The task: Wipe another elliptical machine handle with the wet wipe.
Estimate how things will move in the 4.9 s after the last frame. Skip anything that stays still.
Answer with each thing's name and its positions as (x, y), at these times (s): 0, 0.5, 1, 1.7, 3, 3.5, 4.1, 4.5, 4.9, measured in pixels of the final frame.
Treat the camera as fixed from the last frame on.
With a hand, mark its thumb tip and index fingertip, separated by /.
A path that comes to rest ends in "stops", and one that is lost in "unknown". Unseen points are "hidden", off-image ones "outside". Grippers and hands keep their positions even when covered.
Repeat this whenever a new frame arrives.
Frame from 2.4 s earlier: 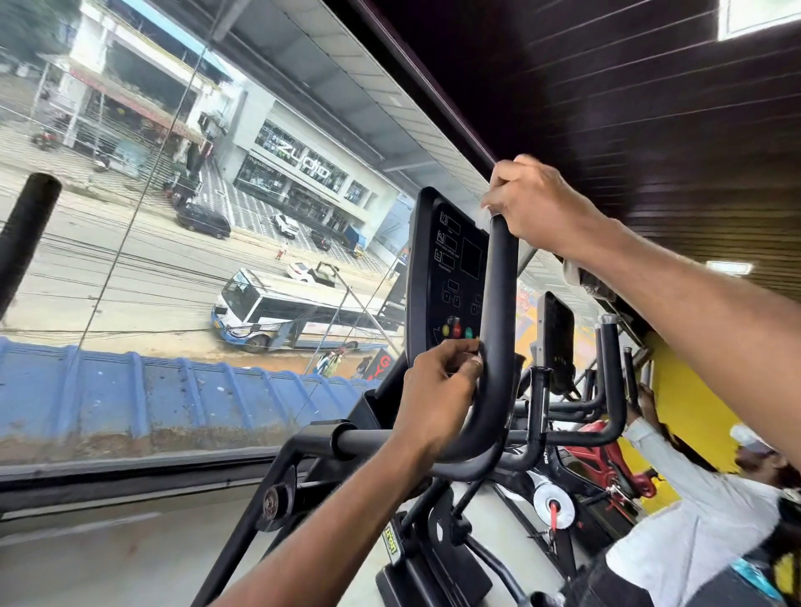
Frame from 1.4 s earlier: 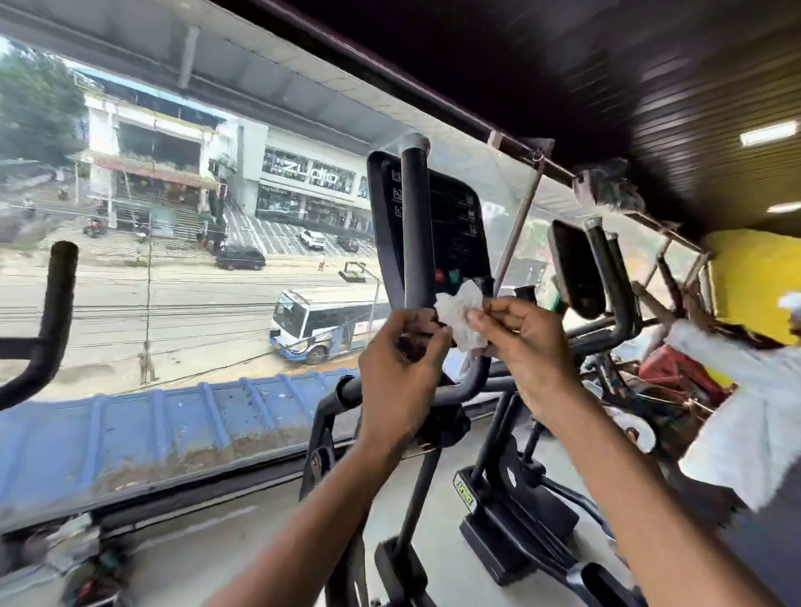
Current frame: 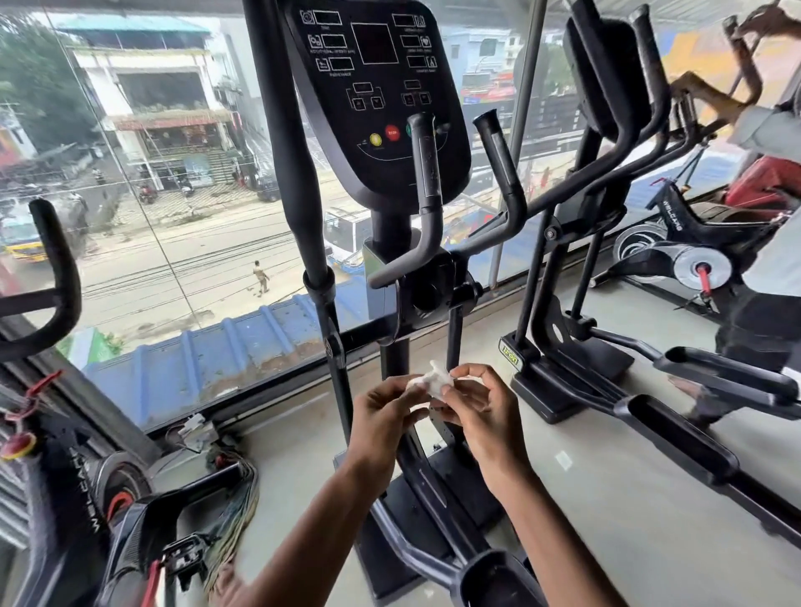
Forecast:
white wet wipe: (432, 383) (420, 373) (412, 379) (442, 358) (442, 351) (447, 338) (434, 325) (431, 305) (435, 266)
left hand: (422, 385)/(428, 383) (408, 358)/(409, 362) (409, 359)/(398, 355) (434, 342)/(429, 337) (432, 345)/(437, 324) (429, 334)/(433, 331) (419, 322)/(421, 323) (422, 310)/(419, 306) (431, 263)/(428, 271)
right hand: (444, 390)/(450, 375) (420, 367)/(434, 361) (417, 371)/(429, 363) (450, 361)/(464, 347) (452, 351)/(450, 343) (459, 329)/(454, 330) (438, 330)/(451, 310) (448, 314)/(451, 301) (440, 279)/(444, 273)

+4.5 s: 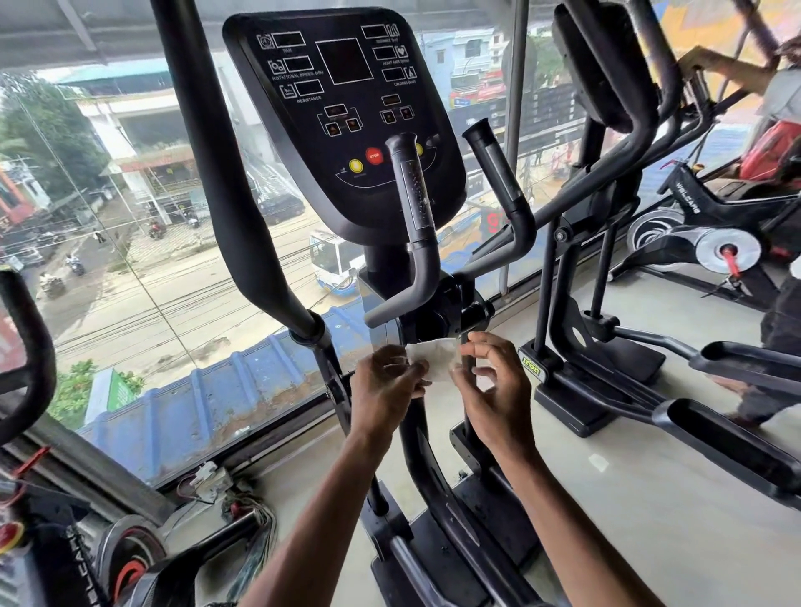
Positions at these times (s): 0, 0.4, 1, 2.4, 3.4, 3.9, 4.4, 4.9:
white wet wipe: (434, 358) (434, 314) (434, 226) (420, 179) (409, 156) (393, 147) (393, 185) (409, 230)
left hand: (424, 364)/(420, 359) (428, 314)/(425, 324) (411, 246)/(418, 243) (413, 250)/(420, 269) (414, 249)/(426, 262) (413, 250)/(423, 259) (411, 252)/(424, 261) (410, 267)/(420, 256)
right hand: (455, 367)/(458, 351) (442, 327)/(446, 319) (439, 231)/(440, 217) (425, 182)/(425, 184) (413, 159)/(412, 157) (402, 156)/(402, 162) (407, 186)/(414, 197) (424, 225)/(422, 226)

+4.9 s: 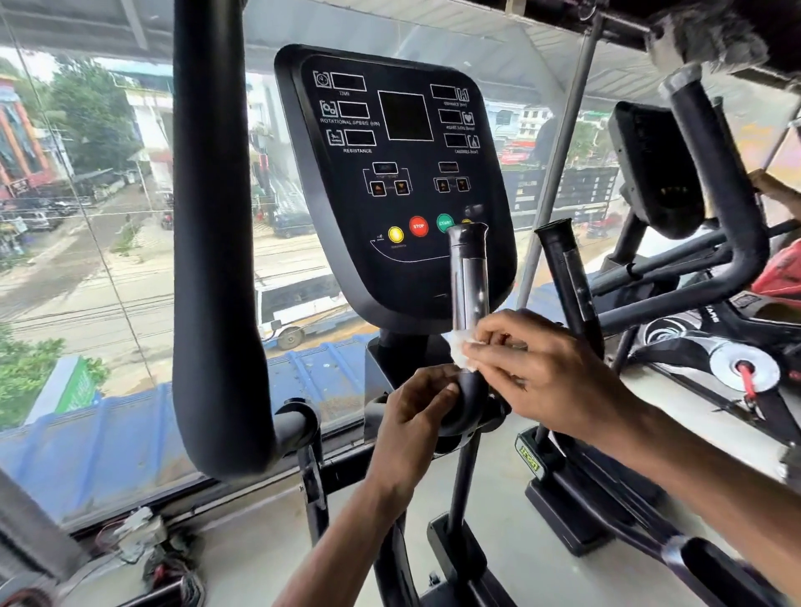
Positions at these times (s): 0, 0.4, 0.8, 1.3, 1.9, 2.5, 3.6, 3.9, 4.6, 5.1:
white wet wipe: (459, 347) (477, 260) (464, 265) (466, 218) (447, 224) (450, 219) (461, 258) (455, 285) (469, 271) (473, 354)
left hand: (449, 389)/(464, 377) (458, 360)/(468, 369) (457, 356)/(466, 345) (459, 354)/(468, 346) (460, 355)/(470, 346) (462, 354)/(469, 344) (460, 354)/(468, 348) (458, 354)/(466, 347) (447, 362)/(468, 356) (449, 358)/(477, 362)
right hand: (481, 346)/(477, 344) (489, 279)/(484, 270) (487, 273)/(480, 264) (497, 216)/(486, 209) (457, 224)/(444, 222) (465, 219)/(453, 217) (479, 271)/(463, 256) (470, 290)/(459, 296) (479, 286)/(471, 281) (493, 363)/(484, 350)

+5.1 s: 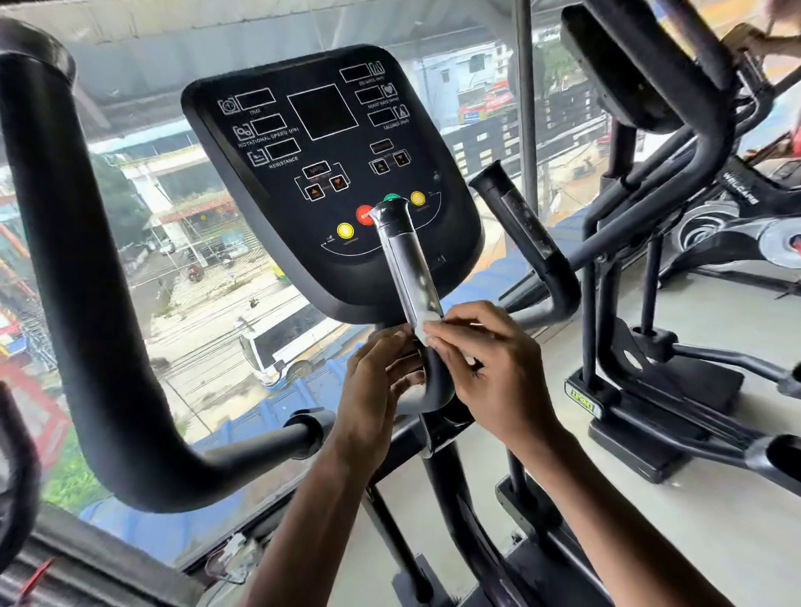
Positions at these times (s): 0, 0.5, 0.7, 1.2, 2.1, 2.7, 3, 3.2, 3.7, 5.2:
white wet wipe: (425, 328) (430, 382) (437, 352) (442, 356) (432, 359) (425, 375) (424, 393) (424, 384) (404, 421) (398, 415)
left hand: (407, 338)/(429, 335) (405, 337)/(429, 334) (406, 338)/(430, 335) (407, 369)/(426, 363) (407, 409)/(424, 381) (404, 414)/(424, 383) (401, 409)/(420, 383) (399, 408)/(420, 384) (404, 386)/(421, 386) (407, 398)/(428, 399)
right hand: (446, 332)/(435, 321) (449, 386)/(438, 374) (449, 367)/(441, 354) (459, 371)/(458, 355) (439, 388)/(437, 372) (437, 384)/(435, 370) (431, 406)/(430, 394) (432, 397)/(434, 384) (415, 419)/(415, 415) (397, 419)/(402, 411)

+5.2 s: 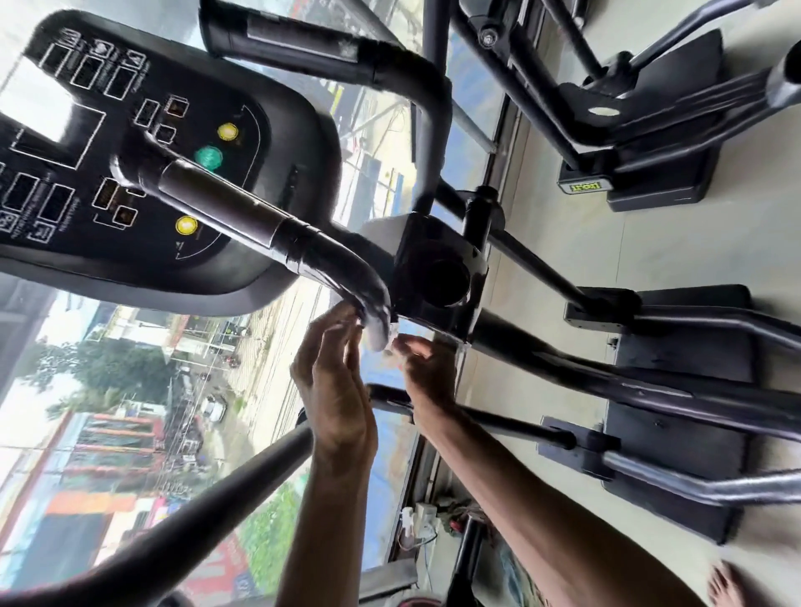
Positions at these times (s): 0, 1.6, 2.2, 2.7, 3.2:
white wet wipe: (392, 340) (389, 298) (383, 327) (380, 327) (376, 328)
left hand: (352, 324)/(362, 308) (325, 283)/(341, 278) (331, 281)/(352, 261) unknown
right hand: (394, 344)/(391, 335) (402, 316)/(396, 307) (399, 350)/(389, 322) unknown

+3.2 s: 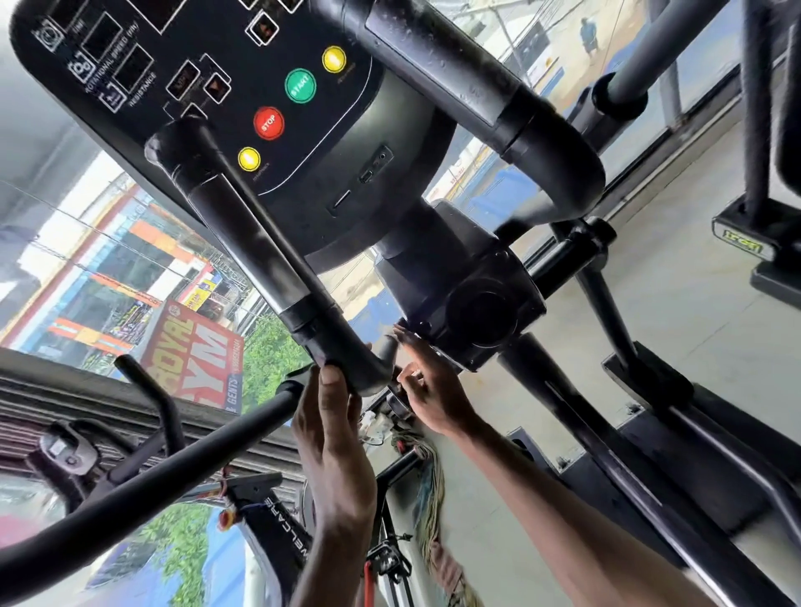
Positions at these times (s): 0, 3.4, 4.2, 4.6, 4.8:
white wet wipe: (393, 332) hidden hidden (339, 312) (337, 283)

